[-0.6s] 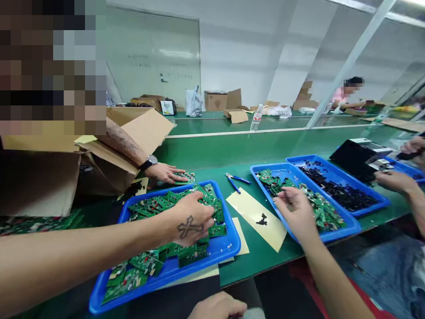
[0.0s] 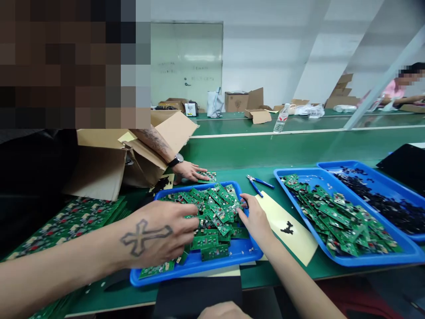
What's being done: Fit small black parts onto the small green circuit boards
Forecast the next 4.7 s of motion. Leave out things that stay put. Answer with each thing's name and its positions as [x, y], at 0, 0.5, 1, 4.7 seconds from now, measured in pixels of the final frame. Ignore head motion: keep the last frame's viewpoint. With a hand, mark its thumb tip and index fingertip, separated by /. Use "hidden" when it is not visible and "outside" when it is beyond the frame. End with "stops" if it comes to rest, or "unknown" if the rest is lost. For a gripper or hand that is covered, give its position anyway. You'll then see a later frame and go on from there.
small green circuit board: hidden [240, 210] [249, 203] hidden
thin black foam strip: [244, 206] [256, 203] [269, 202] hidden
left hand: [186, 208]/[198, 213] [166, 232]/[175, 241] [185, 228]/[195, 238] unknown
right hand: [240, 208]/[239, 198] [245, 204]/[252, 196] [257, 201]/[267, 197] unknown

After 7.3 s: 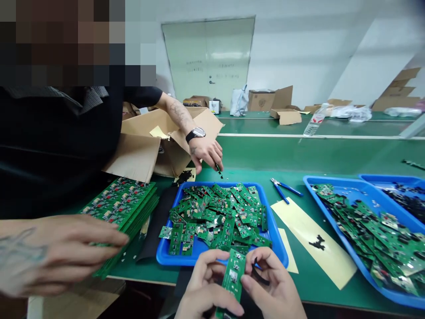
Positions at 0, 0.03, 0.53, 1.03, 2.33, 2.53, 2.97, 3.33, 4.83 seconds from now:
small green circuit board: [233, 276] [233, 276] [233, 285] [234, 296] [240, 305] [240, 305] [240, 299] [242, 291] [238, 291]
thin black foam strip: [256, 268] [256, 267] [256, 267] [256, 267] [246, 275] [245, 275] [243, 275] [244, 276] hidden

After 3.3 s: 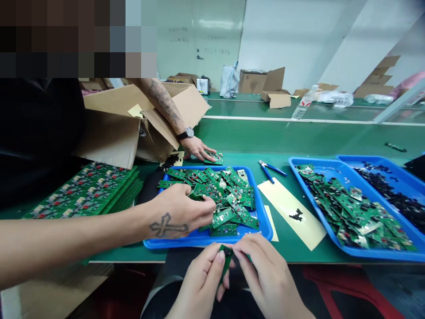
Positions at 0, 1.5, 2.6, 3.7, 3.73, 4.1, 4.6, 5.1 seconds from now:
small green circuit board: [226, 264] [222, 264] [224, 267] [224, 263] [225, 263] [229, 251] [230, 270] [228, 267]
left hand: [230, 250]/[234, 268] [223, 274]/[229, 249] [212, 265]/[219, 255] [221, 268]/[227, 248] [222, 269]/[228, 249] [225, 266]/[232, 235] [224, 254]/[235, 238] [221, 250]/[227, 230]
right hand: [244, 251]/[232, 255] [243, 272]/[231, 274] [231, 276]/[232, 274] [232, 273]/[231, 277] [232, 273]/[231, 277] [234, 256]/[231, 267] [241, 249]/[233, 254] [238, 245]/[233, 236]

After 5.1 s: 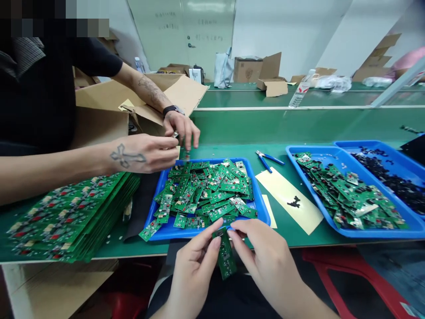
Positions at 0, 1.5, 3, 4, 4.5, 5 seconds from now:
small green circuit board: [226, 256] [229, 241] [229, 240] [262, 217] [274, 209] hidden
left hand: [219, 240]/[224, 221] [223, 250]/[233, 226] [225, 250]/[232, 225] unknown
right hand: [235, 234]/[230, 227] [247, 227]/[242, 251] [238, 243]/[239, 257] unknown

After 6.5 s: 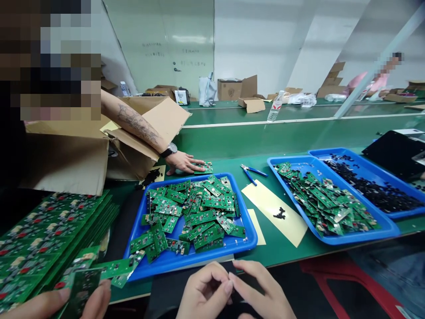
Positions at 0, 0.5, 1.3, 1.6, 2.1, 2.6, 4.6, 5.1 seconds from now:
black foam sheet on yellow backing: [183, 282] [183, 282] [183, 282] [183, 282] [183, 282] [183, 282] [202, 296] [208, 295]
left hand: [233, 284]/[228, 296] [230, 276]/[226, 295] unknown
right hand: outside/[231, 279] [243, 284]/[233, 263] [260, 256]/[259, 265] [278, 211]/[281, 216] [277, 209]/[281, 209] [250, 200]/[245, 198] [170, 292]/[161, 297] [176, 291]/[167, 302]

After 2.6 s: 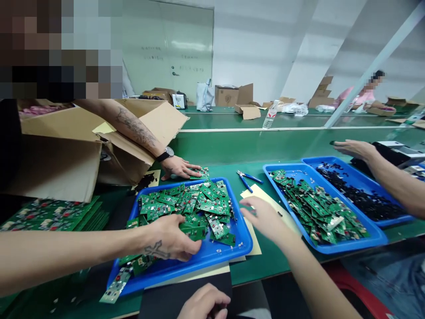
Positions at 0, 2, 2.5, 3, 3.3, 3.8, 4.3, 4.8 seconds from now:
thin black foam strip: hidden hidden hidden [203, 298] [207, 294] [211, 289] [270, 282] [343, 274]
black foam sheet on yellow backing: [185, 292] [203, 311] [206, 312] outside outside [206, 313] [209, 299] [208, 284]
right hand: [247, 208]/[242, 205] [162, 311]/[152, 317] [169, 309]/outside [221, 284]/[215, 293] [222, 279]/[217, 286] [231, 276]/[225, 282] unknown

